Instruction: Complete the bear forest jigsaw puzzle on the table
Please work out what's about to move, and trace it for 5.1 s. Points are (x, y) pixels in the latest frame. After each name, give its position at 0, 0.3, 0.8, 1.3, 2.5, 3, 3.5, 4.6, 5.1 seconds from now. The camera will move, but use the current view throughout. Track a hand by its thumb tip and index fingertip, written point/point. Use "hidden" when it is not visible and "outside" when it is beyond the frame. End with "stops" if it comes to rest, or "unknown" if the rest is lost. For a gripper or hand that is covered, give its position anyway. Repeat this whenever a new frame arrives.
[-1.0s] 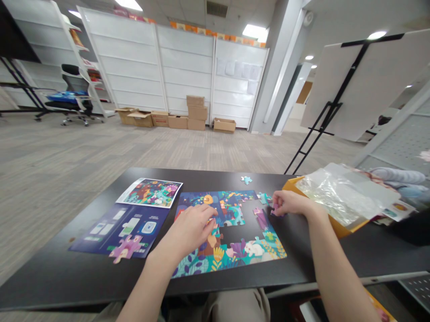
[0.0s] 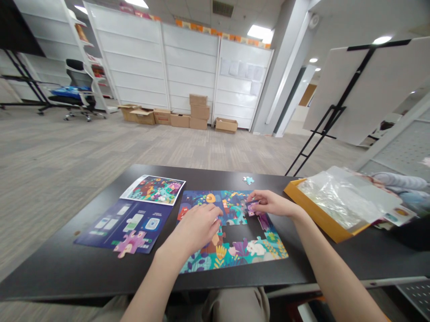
purple jigsaw piece: (253, 209) (253, 215) (253, 217) (252, 217) (259, 219) (290, 218) stops
pink flower jigsaw piece: (131, 242) (131, 242) (131, 242) (131, 242) (131, 242) (131, 242) (131, 242) (131, 252) (140, 251)
left hand: (218, 220)/(221, 220) (218, 220)/(221, 220) (218, 220)/(220, 221) (218, 220)/(220, 221) (224, 226)/(225, 226) (220, 222)/(222, 223) (210, 217)/(213, 218) (128, 264)/(137, 237) (142, 244)/(143, 242)
right hand: (251, 209)/(249, 203) (251, 215)/(251, 209) (250, 217)/(253, 210) (250, 215)/(251, 212) (255, 212)/(259, 211) (281, 214)/(285, 215) (267, 200)/(271, 198) (264, 199)/(269, 197) (264, 196)/(266, 191)

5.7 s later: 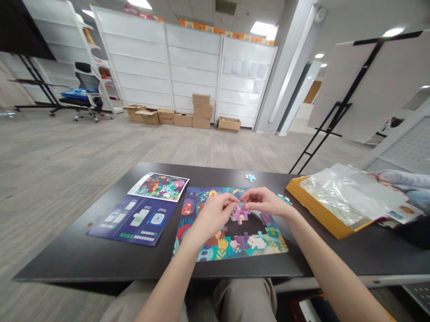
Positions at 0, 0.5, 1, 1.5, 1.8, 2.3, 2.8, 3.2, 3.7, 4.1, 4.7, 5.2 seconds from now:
purple jigsaw piece: (291, 214) (291, 214) (291, 214) (291, 214) (291, 214) (291, 214) (291, 214) (291, 214) (291, 214) (289, 213) (274, 203) (262, 198)
pink flower jigsaw piece: (240, 214) (255, 204) (250, 202) stops
left hand: (236, 204)/(239, 207) (240, 214)/(240, 210) (239, 223)/(238, 217) stops
right hand: (244, 206)/(242, 204) (255, 198)/(258, 197) (249, 197)/(250, 197) (247, 205)/(246, 199) (246, 205)/(246, 199) (246, 204)/(245, 199) (251, 197)/(249, 194) (290, 185)/(288, 187) (280, 196)/(281, 195) (288, 215)/(289, 207) (271, 197)/(275, 198) (263, 196)/(262, 193)

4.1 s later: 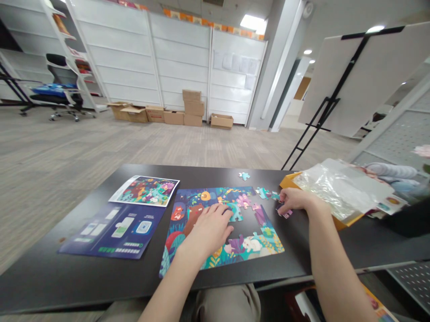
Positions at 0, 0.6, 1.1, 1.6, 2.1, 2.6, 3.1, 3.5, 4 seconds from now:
purple jigsaw piece: (284, 211) (269, 203) (256, 198) (254, 200) stops
right hand: (283, 212)/(283, 204) (266, 196)/(269, 197) (257, 196)/(257, 192) (254, 199)/(255, 196) (254, 200)/(251, 196) (253, 201)/(250, 199) (254, 201)/(250, 200) (253, 201)/(251, 199) (276, 196)/(277, 193)

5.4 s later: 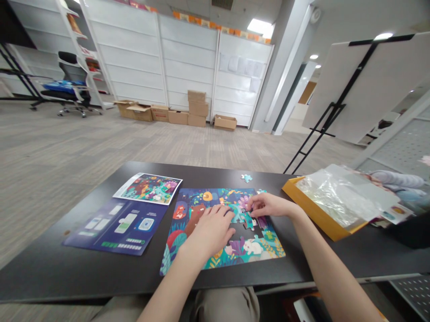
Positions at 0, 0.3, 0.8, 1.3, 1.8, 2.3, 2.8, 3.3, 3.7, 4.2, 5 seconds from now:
teal leafy jigsaw piece: (247, 219) (247, 219) (248, 221) (234, 223) (225, 230) stops
left hand: (234, 230)/(235, 219) (234, 229)/(234, 219) (234, 229)/(235, 218) (219, 214)/(229, 212) (214, 222)/(219, 223) (223, 239)/(224, 236) (226, 240)/(225, 232) (225, 241)/(225, 231) (224, 239)/(225, 232) (217, 229)/(221, 228) (222, 242)/(220, 226)
right hand: (250, 217)/(249, 213) (253, 228)/(250, 213) (252, 227)/(254, 213) (241, 224)/(244, 216) (233, 233)/(235, 224) (231, 232)/(233, 227) (230, 233)/(232, 227) (231, 232)/(231, 227) (232, 242)/(230, 228) (232, 241)/(230, 227) (230, 242)/(225, 225)

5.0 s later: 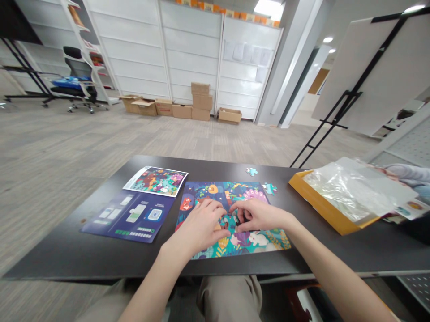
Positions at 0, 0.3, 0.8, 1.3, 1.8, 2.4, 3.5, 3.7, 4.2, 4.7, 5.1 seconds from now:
teal and pink jigsaw piece: hidden (213, 215) (208, 214) (226, 205) (257, 205) (254, 208) stops
left hand: (228, 233)/(226, 218) (215, 227)/(216, 210) (204, 220)/(212, 205) (222, 208)/(226, 202) (245, 225)/(245, 214) (255, 226)/(251, 210) (234, 216)/(236, 206) (226, 220)/(227, 212) stops
right hand: (236, 233)/(230, 217) (232, 230)/(229, 220) (231, 231)/(229, 222) (233, 210)/(230, 201) (259, 199)/(261, 198) (254, 203)/(255, 200) (272, 187)/(273, 184) (267, 193)/(268, 185) (268, 191)/(271, 187) (271, 193)/(277, 191) (272, 193)/(277, 185)

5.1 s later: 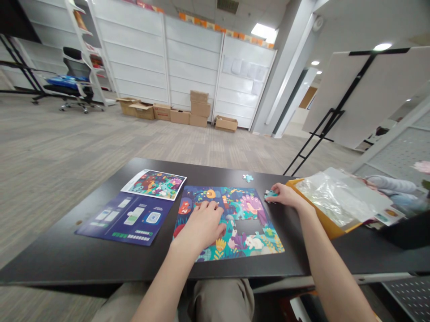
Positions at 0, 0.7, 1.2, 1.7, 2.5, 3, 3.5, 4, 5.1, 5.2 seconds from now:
turquoise jigsaw piece with white patch: (270, 195) (259, 214) (255, 222) (240, 211) (242, 221) (240, 202) (252, 216) (255, 226) (255, 225) hidden
left hand: (221, 223)/(222, 216) (221, 224)/(221, 217) (234, 223)/(233, 220) (230, 221)/(232, 214) (232, 224)/(234, 219) (236, 208)/(238, 194) (245, 207)/(250, 207) (254, 235)/(257, 223) (254, 234)/(257, 229) (254, 234)/(258, 229)
right hand: (267, 199)/(271, 192) (257, 207)/(256, 204) (254, 219)/(251, 214) (246, 214)/(240, 206) (247, 222)/(241, 215) (247, 204)/(239, 193) (254, 207)/(247, 204) (258, 221)/(256, 217) (256, 203)/(257, 203) (256, 201)/(257, 201)

